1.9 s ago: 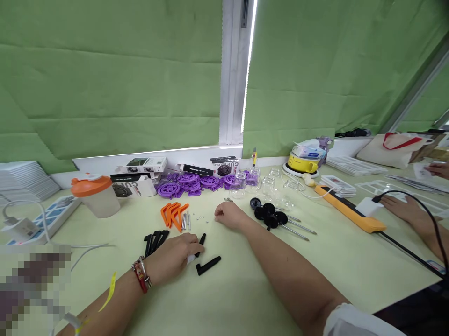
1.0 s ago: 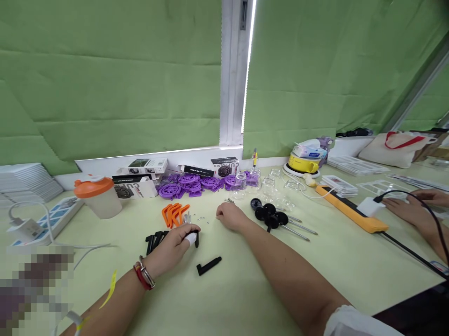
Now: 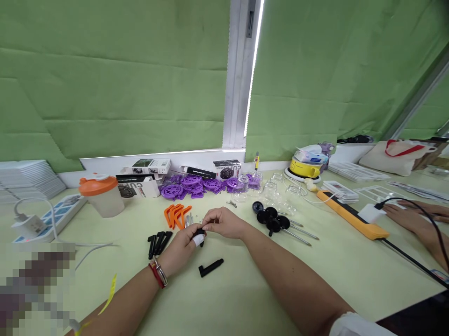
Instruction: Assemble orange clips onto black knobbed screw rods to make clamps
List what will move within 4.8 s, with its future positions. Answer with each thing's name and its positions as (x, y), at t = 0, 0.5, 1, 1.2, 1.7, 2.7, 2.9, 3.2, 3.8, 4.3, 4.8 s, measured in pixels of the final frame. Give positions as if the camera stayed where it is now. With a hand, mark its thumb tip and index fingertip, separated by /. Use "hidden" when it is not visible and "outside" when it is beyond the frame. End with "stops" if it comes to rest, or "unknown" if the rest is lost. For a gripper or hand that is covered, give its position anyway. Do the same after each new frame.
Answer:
small metal spring: (230, 204) (230, 204) (230, 204) (228, 203) (228, 205) (228, 201) (220, 203) (205, 213) (203, 227) hidden hidden
right hand: (204, 229)/(201, 230) (228, 206)/(224, 204) (235, 208)/(230, 207) (234, 208)/(230, 209) (235, 208)/(231, 206) (233, 201)/(229, 199) (224, 203)/(220, 202) (210, 210)/(210, 213) (205, 224)/(204, 222) (200, 231)/(197, 228) (200, 232)/(200, 224)

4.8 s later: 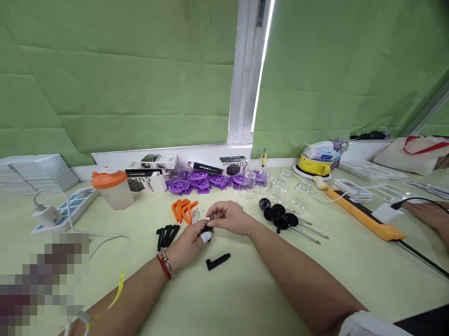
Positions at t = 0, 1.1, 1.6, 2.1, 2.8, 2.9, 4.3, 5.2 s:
black L-shaped plastic piece: (208, 231) (207, 229) (207, 229) (207, 229) (207, 230) (207, 230) (153, 235) (148, 240)
black L-shaped plastic piece: (218, 261) (218, 261) (218, 261) (218, 261) (218, 261) (218, 261) (218, 261) (212, 242)
left hand: (211, 233)/(214, 234) (211, 233)/(212, 236) (212, 233)/(213, 236) (212, 233)/(213, 236) (212, 233)/(213, 235) (212, 233)/(213, 235) (156, 220)/(155, 221) (189, 238)/(199, 229)
right hand: (208, 226)/(208, 218) (209, 232)/(211, 224) (209, 233)/(211, 225) (210, 232)/(211, 225) (209, 233)/(211, 226) (209, 234)/(210, 227) (216, 228)/(216, 226) (220, 250)/(221, 245)

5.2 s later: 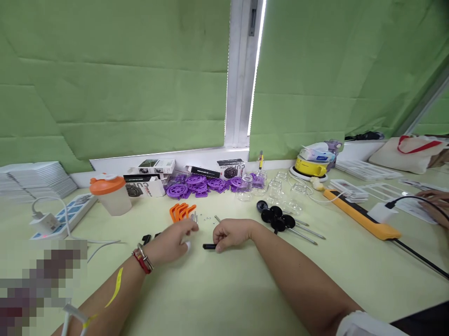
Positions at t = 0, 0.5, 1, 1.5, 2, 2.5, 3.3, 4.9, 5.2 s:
black L-shaped plastic piece: (210, 246) (202, 238) stops
left hand: (187, 242)/(197, 233) (203, 236)/(202, 241) stops
right hand: (218, 253)/(219, 249) (218, 219)/(215, 221) (216, 223)/(214, 223) (218, 222)/(215, 225) (206, 230)/(202, 231) (209, 223)/(203, 224) (223, 222)/(223, 222) (203, 226)/(204, 226) (205, 228)/(205, 228)

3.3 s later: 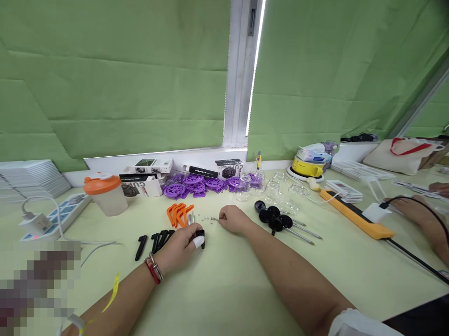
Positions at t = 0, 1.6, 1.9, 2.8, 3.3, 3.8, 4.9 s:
black L-shaped plastic piece: (201, 238) (202, 238) (201, 238) (181, 252) hidden hidden hidden
pile of black L-shaped pieces: (162, 239) (162, 239) (162, 239) (154, 241) (151, 241) (145, 236) (146, 218)
left hand: (203, 238)/(202, 240) (203, 238)/(203, 239) (203, 238)/(201, 241) (167, 237)/(174, 224) (166, 253)/(169, 228) (156, 245)/(161, 225) (158, 222)/(157, 208)
right hand: (221, 222)/(221, 222) (201, 227)/(201, 226) (202, 228)/(203, 228) (178, 241)/(184, 238) (169, 233)/(170, 239) unknown

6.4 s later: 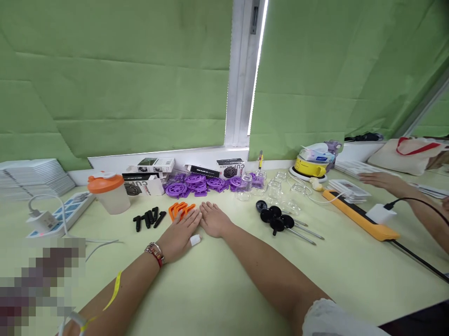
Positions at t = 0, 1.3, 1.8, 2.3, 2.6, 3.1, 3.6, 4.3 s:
bunch of black knobbed screw rods: (277, 217) (277, 217) (277, 217) (277, 217) (274, 217) (261, 217) (240, 212) (232, 201)
left hand: (199, 237)/(203, 215) (201, 230)/(202, 212) (200, 230)/(202, 211) (197, 228)/(200, 209) (196, 226)/(199, 210) unknown
right hand: (198, 219)/(200, 206) (196, 220)/(200, 205) (196, 220)/(199, 202) (225, 235)/(223, 212) (278, 219)/(277, 206) (265, 233)/(263, 211) (238, 220)/(239, 205) (229, 210)/(232, 196)

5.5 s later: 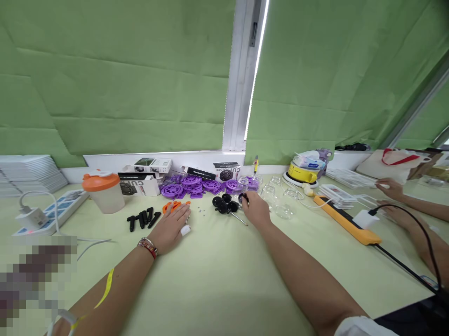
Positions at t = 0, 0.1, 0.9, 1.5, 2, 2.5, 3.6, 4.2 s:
black knobbed screw rod: (243, 198) (231, 200) (183, 234) (178, 239) (178, 239) (178, 238) (178, 229) (185, 229)
orange clip: hidden hidden (183, 207) (180, 209) (180, 212) hidden (211, 217) (204, 223)
left hand: (188, 226)/(194, 211) (186, 221)/(192, 211) (195, 231)/(191, 234) (189, 249)/(183, 240) (189, 248)/(184, 239) (189, 248)/(183, 240) (189, 237)/(185, 226) (197, 239)/(195, 226)
right hand: (245, 198)/(242, 198) (232, 205)/(229, 201) (194, 246)/(189, 241) (184, 214)/(187, 212) (183, 215)/(185, 211) unknown

